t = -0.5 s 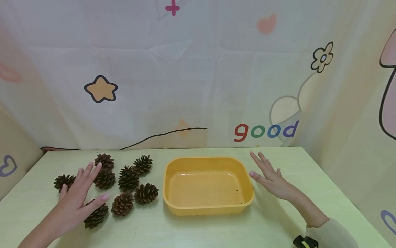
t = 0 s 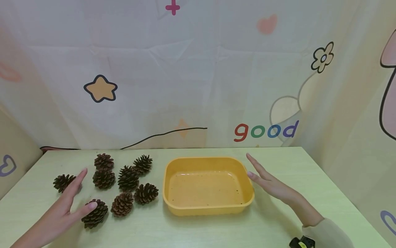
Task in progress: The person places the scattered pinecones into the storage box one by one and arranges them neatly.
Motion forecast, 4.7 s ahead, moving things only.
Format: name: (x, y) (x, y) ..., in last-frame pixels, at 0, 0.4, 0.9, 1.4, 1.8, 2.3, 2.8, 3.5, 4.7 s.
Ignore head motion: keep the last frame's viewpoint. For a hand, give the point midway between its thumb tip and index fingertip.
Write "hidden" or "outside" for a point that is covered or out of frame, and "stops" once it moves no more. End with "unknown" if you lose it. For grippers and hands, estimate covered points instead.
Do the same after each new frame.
dark brown pinecone: (95, 214) (95, 214) (95, 214) (95, 214) (95, 212) (95, 212) (94, 210) (100, 199) (149, 183)
left hand: (100, 181) (99, 186) (101, 192) (105, 199) (108, 200) (108, 201) (107, 200) (112, 189) (158, 177)
right hand: (247, 160) (246, 161) (244, 164) (243, 167) (242, 169) stops

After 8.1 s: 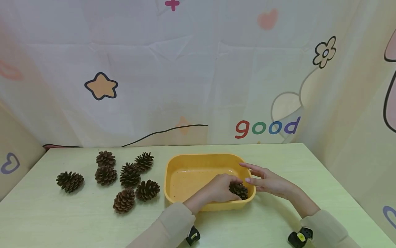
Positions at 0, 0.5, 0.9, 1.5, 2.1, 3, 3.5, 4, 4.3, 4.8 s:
left hand: (242, 187) (235, 183) (224, 181) (202, 177) (175, 175) (147, 183) (139, 186) (137, 191) stops

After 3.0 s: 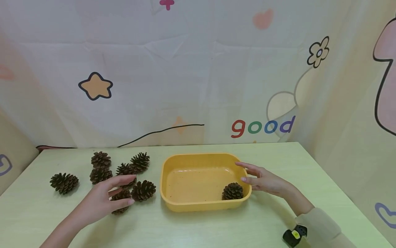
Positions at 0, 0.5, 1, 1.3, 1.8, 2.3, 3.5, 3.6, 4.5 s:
reddish brown pinecone: (121, 200) (121, 200) (121, 200) (120, 200) (120, 201) (118, 202) (129, 196) (132, 194) (160, 183)
left hand: (143, 183) (134, 186) (133, 191) (134, 193) (133, 194) (131, 195) (140, 186) (142, 185) (168, 177)

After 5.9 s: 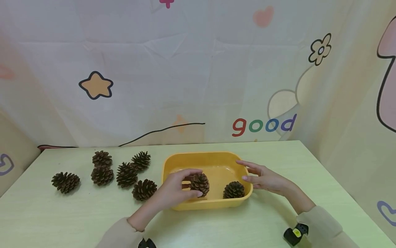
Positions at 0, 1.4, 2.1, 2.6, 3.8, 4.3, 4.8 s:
reddish brown pinecone: (199, 185) (213, 189) (216, 190) stops
left hand: (205, 178) (218, 187) (221, 187) (221, 185) (197, 177) (180, 175) (165, 176)

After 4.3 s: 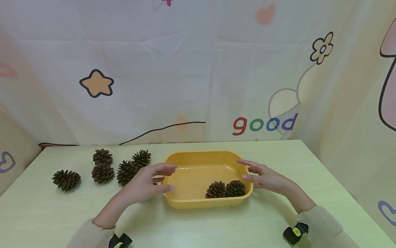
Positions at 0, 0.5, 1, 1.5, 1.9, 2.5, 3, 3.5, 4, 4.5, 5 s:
dark brown pinecone: (145, 187) (145, 187) (145, 187) (145, 187) (146, 187) (147, 186) (145, 185) (145, 182) (150, 179) (159, 174) (171, 173)
left hand: (180, 174) (165, 175) (156, 176) (156, 180) (157, 181) (157, 182) (156, 180) (157, 177) (161, 174) (169, 170) (180, 169)

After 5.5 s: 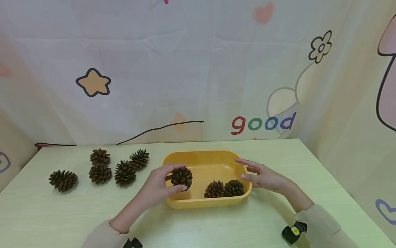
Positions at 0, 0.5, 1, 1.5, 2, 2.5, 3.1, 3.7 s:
dark brown pinecone: (181, 178) (189, 183) (192, 187) (195, 188) (197, 188) stops
left hand: (190, 173) (196, 177) (201, 181) (201, 184) (204, 185) (205, 185) (204, 183) (193, 177)

